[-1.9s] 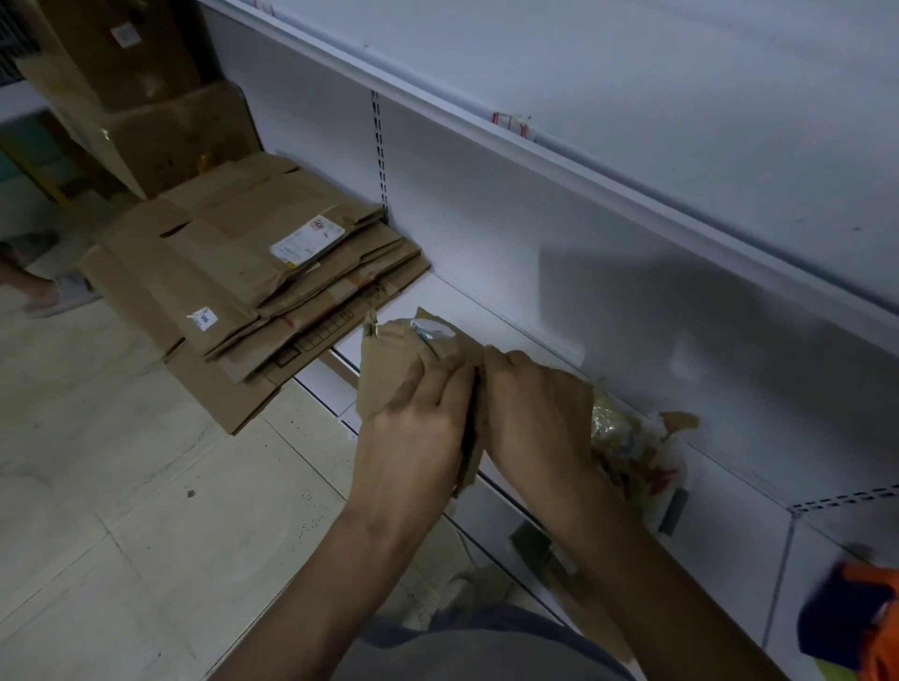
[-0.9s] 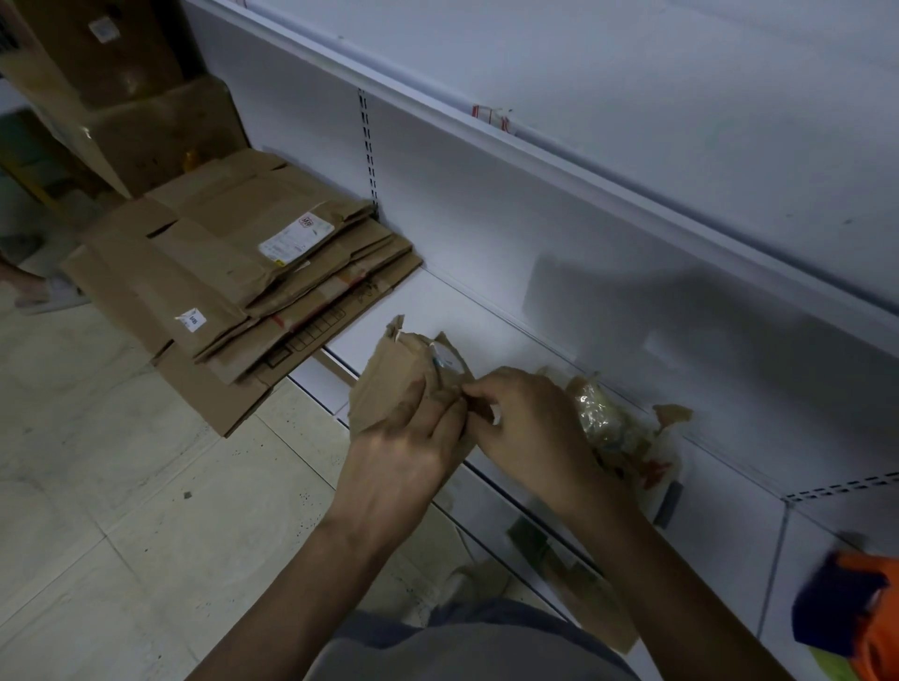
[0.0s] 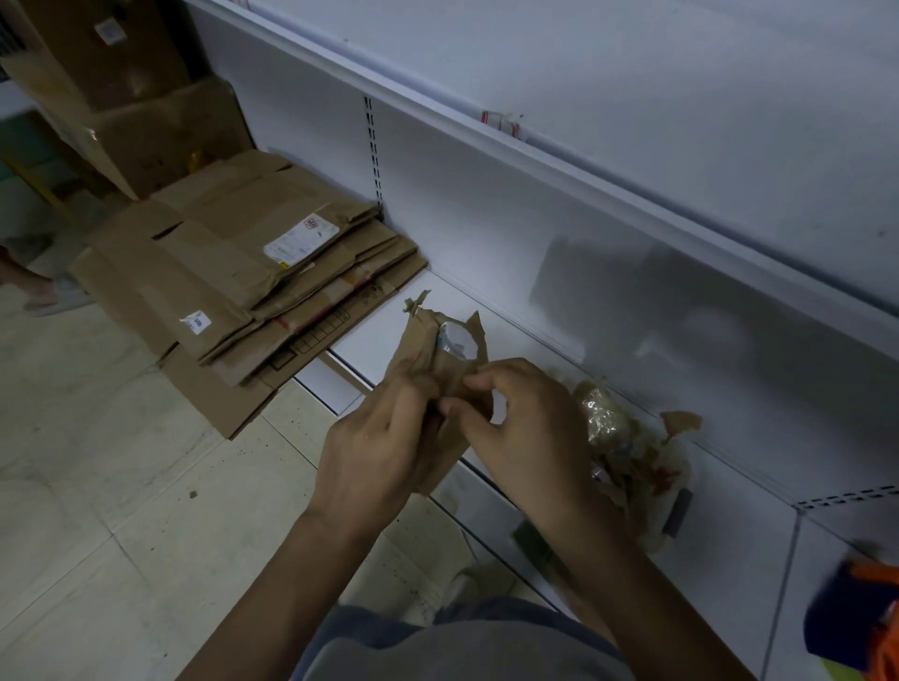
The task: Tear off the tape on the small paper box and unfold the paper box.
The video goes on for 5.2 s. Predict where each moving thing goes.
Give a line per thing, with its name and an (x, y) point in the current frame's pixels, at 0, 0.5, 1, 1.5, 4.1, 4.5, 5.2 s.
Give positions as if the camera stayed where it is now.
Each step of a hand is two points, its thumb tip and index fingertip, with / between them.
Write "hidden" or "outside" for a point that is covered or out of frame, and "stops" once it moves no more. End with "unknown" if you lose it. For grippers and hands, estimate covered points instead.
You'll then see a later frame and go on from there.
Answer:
small brown paper box with blue-white label: (438, 386) (310, 389) (211, 387) (154, 464) hidden (111, 478) (30, 441)
brown tape strip with label scrap: hidden hidden hidden hidden hidden (115, 495) (87, 453)
left hand: (445, 401)/(435, 389) (357, 446)/(355, 432) (182, 373)/(169, 366) (125, 414)/(208, 406) unknown
right hand: (442, 400)/(458, 382) (368, 415)/(382, 433) (184, 441)/(265, 321) (148, 451)/(221, 391) unknown

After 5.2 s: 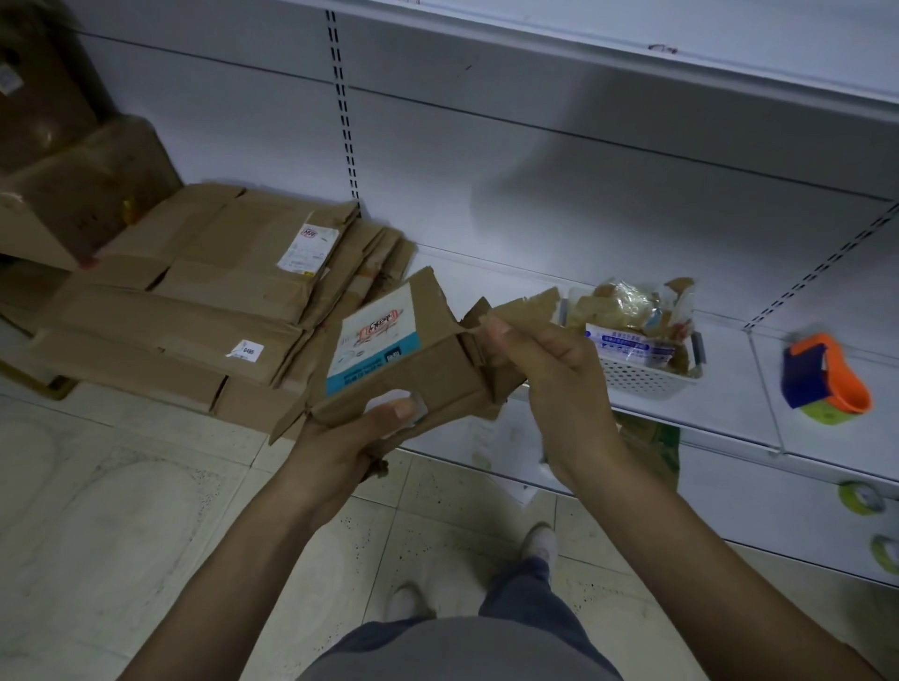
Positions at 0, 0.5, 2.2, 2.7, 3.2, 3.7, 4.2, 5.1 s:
small brown paper box with blue-white label: (400, 368) (403, 375) hidden (573, 361) (582, 354) (539, 334) (428, 360) (458, 339)
brown tape strip with label scrap: (520, 317) (523, 324) (679, 382) (680, 340) (657, 329) (656, 317) stops
left hand: (422, 434)/(406, 371) (413, 445)/(408, 404) unknown
right hand: (492, 323)/(476, 321) (531, 312)/(510, 311) (701, 370)/(673, 380) (684, 330)/(684, 326) (669, 343)/(667, 345) (596, 303)/(589, 285) (497, 359)/(496, 316) (519, 363)/(510, 362)

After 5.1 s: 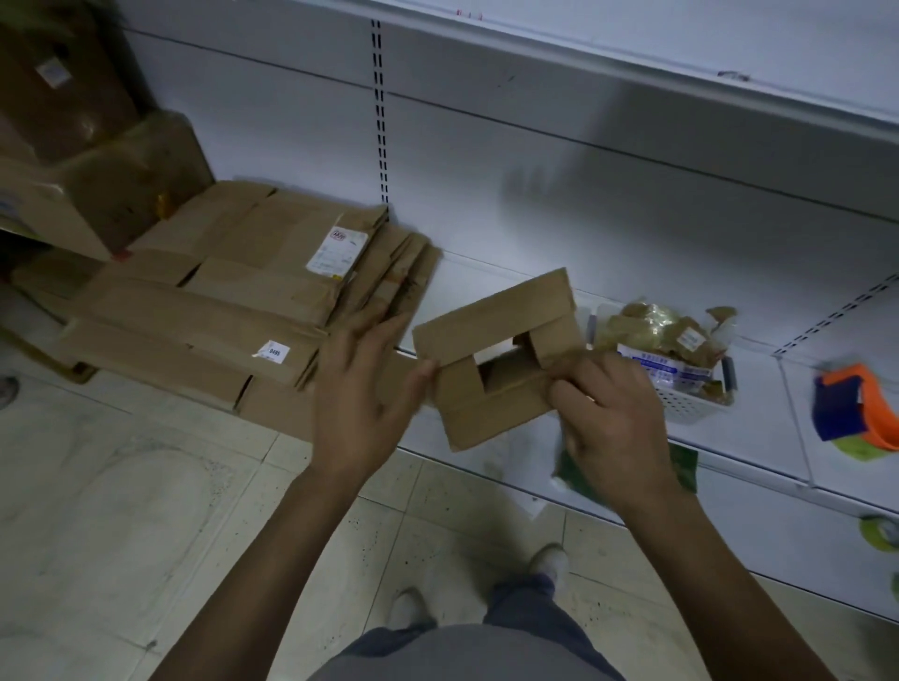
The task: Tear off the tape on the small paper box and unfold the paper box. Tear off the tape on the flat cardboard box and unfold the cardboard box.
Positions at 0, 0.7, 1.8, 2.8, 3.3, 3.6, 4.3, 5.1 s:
small brown paper box with blue-white label: (499, 361) (490, 405) (463, 374) (381, 367) (305, 311) (296, 257) (302, 275) (320, 264)
left hand: (427, 359)/(404, 317) (482, 387)/(482, 366) (431, 393)/(422, 371) (287, 350)/(289, 374) (239, 257)/(239, 271) (266, 239)/(233, 208) (257, 280)/(263, 261) (171, 196)/(155, 132)
right hand: (558, 388)/(552, 388) (506, 394)/(564, 323) (562, 435)/(540, 392) (433, 375)/(424, 348) (344, 297)/(343, 278) (316, 243)/(321, 247) (293, 293)/(300, 274) (40, 137)/(66, 73)

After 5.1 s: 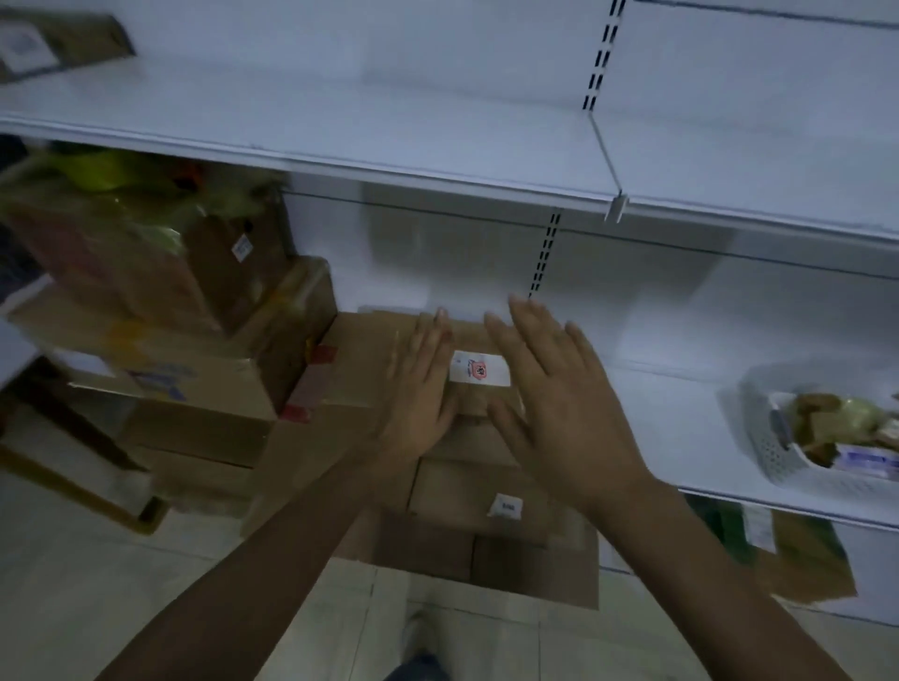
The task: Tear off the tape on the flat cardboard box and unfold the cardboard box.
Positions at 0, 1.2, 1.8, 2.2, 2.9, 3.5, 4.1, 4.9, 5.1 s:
flat printed cardboard box: (59, 42) outside outside (308, 102) (487, 101) (441, 250) (439, 390) (584, 376) (514, 378)
left hand: (462, 383)/(449, 324) outside (62, 114)/(28, 65) (322, 178)/(321, 149) (448, 288)/(449, 227) (271, 86)/(277, 77) (457, 435)/(451, 407) (470, 432)/(484, 382) (422, 365)/(402, 328)
right hand: (482, 388)/(493, 319) outside (91, 134)/(78, 86) (443, 212)/(480, 129) (564, 268)/(595, 258) (530, 384)/(555, 342) (514, 342)/(499, 348) (620, 399)/(616, 392) (632, 432)/(619, 417)

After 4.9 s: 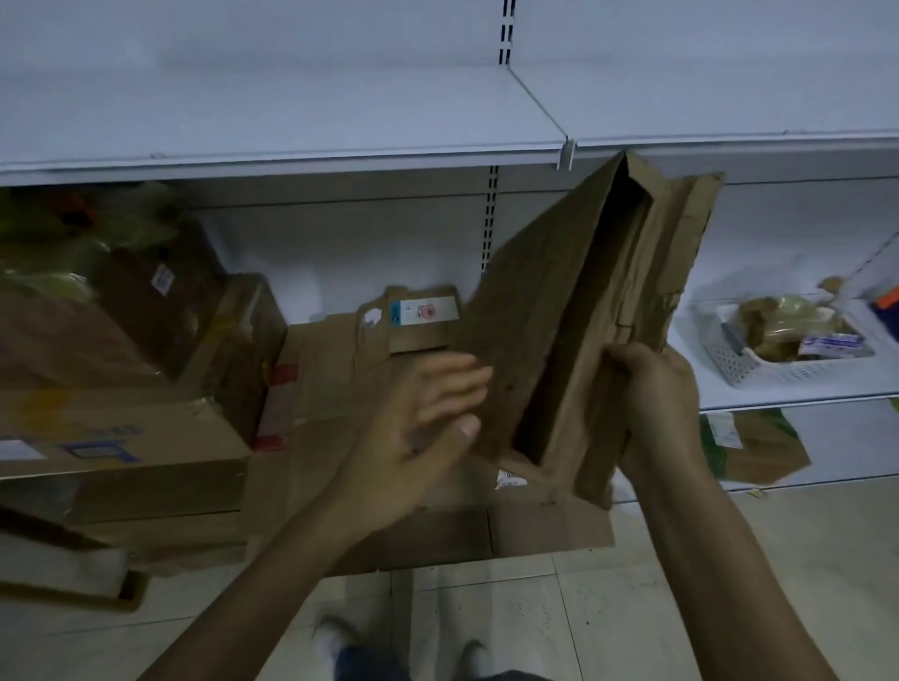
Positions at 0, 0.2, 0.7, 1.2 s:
flat printed cardboard box: (576, 330) (505, 349) (452, 388) (485, 382)
left hand: (480, 415)/(480, 360) (405, 359)/(373, 325) (418, 364)/(402, 349) (473, 397)/(444, 376)
right hand: (609, 344)/(606, 338) (626, 373)/(610, 362) (581, 389)/(580, 386) (527, 292)/(526, 268)

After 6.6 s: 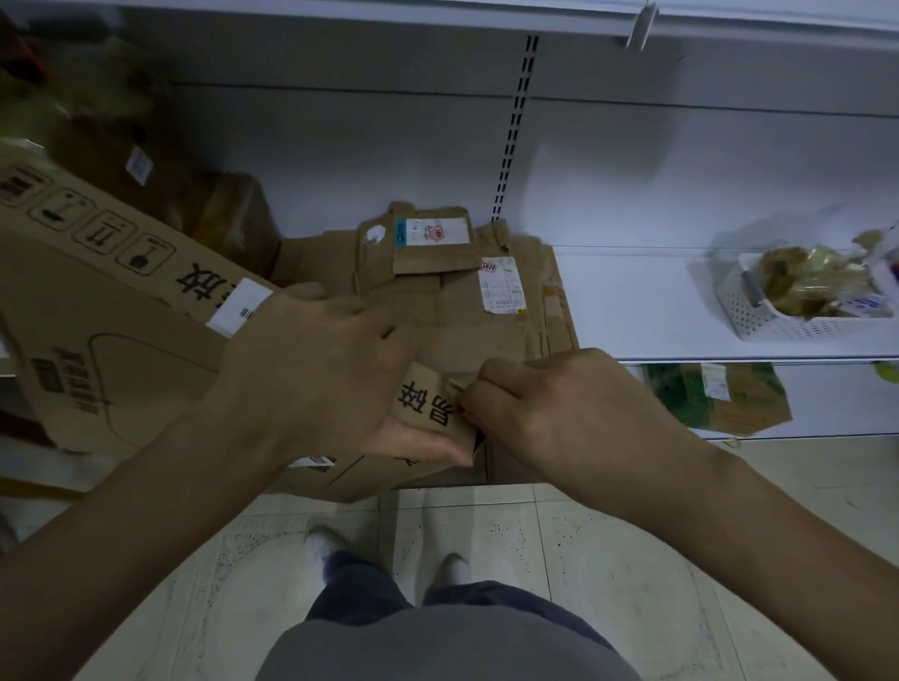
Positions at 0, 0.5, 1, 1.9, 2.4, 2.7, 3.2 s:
flat printed cardboard box: (197, 330) (195, 336) (240, 352) (417, 337) (432, 343) (415, 353) (415, 370)
long translucent brown tape strip: hidden (473, 374) (475, 347) (525, 333) (565, 351) (541, 364) (546, 365)
right hand: (518, 393)/(493, 409) (478, 379)/(478, 379) (498, 339)/(488, 358) (548, 314)/(530, 330) (607, 324)/(597, 322) (554, 324)/(552, 346) (535, 348)/(556, 361)

